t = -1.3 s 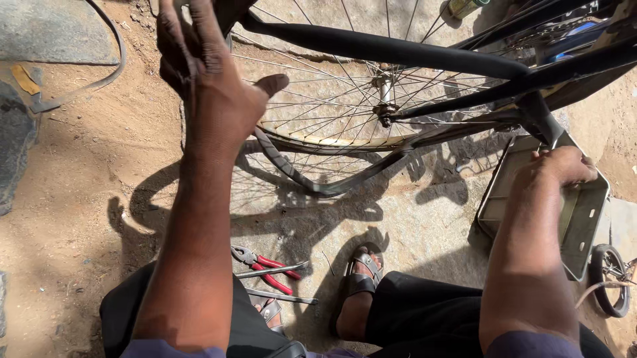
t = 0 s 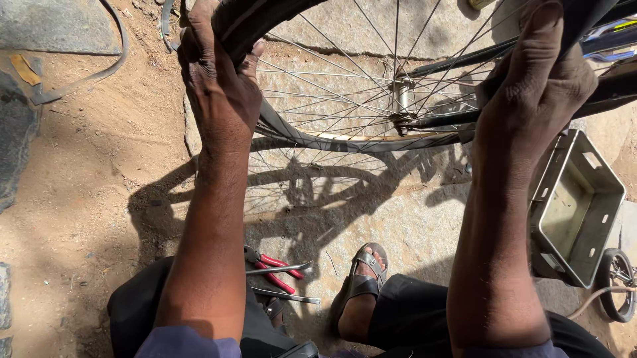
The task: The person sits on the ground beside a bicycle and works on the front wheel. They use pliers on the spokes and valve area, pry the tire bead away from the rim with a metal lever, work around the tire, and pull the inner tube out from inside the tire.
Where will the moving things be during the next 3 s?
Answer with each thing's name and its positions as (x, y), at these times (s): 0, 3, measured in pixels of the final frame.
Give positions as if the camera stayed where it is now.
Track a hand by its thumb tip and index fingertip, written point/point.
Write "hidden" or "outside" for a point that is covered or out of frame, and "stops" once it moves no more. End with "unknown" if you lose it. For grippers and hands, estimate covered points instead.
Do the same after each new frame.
black rubber inner tube: (333, 145) (429, 136)
spoked bicycle front wheel with tire: (401, 99) (383, 117)
right hand: (544, 35)/(496, 80) (548, 110)/(512, 100)

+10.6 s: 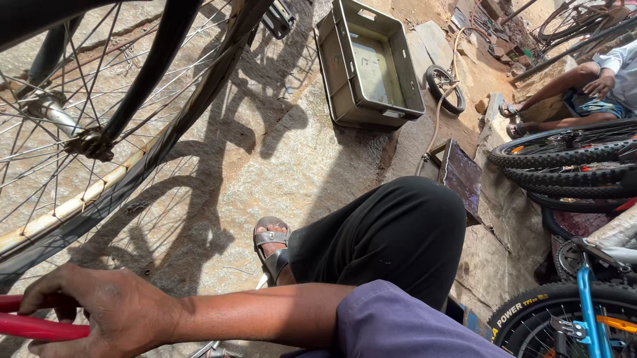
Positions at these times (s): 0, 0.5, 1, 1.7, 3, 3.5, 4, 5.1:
red-handled pliers: (30, 318) (225, 110) outside outside (136, 309) stops
black rubber inner tube: (65, 237) (65, 237) (65, 237) (65, 237) (65, 237) (37, 271) (17, 299) hidden
spoked bicycle front wheel with tire: (62, 119) (45, 117) (69, 122) (54, 133) hidden (72, 122) (76, 136) (76, 123)
left hand: (208, 234)/(169, 197) (252, 185)/(224, 121) unknown
right hand: outside/(35, 295) (109, 197)/(184, 79) outside outside unknown

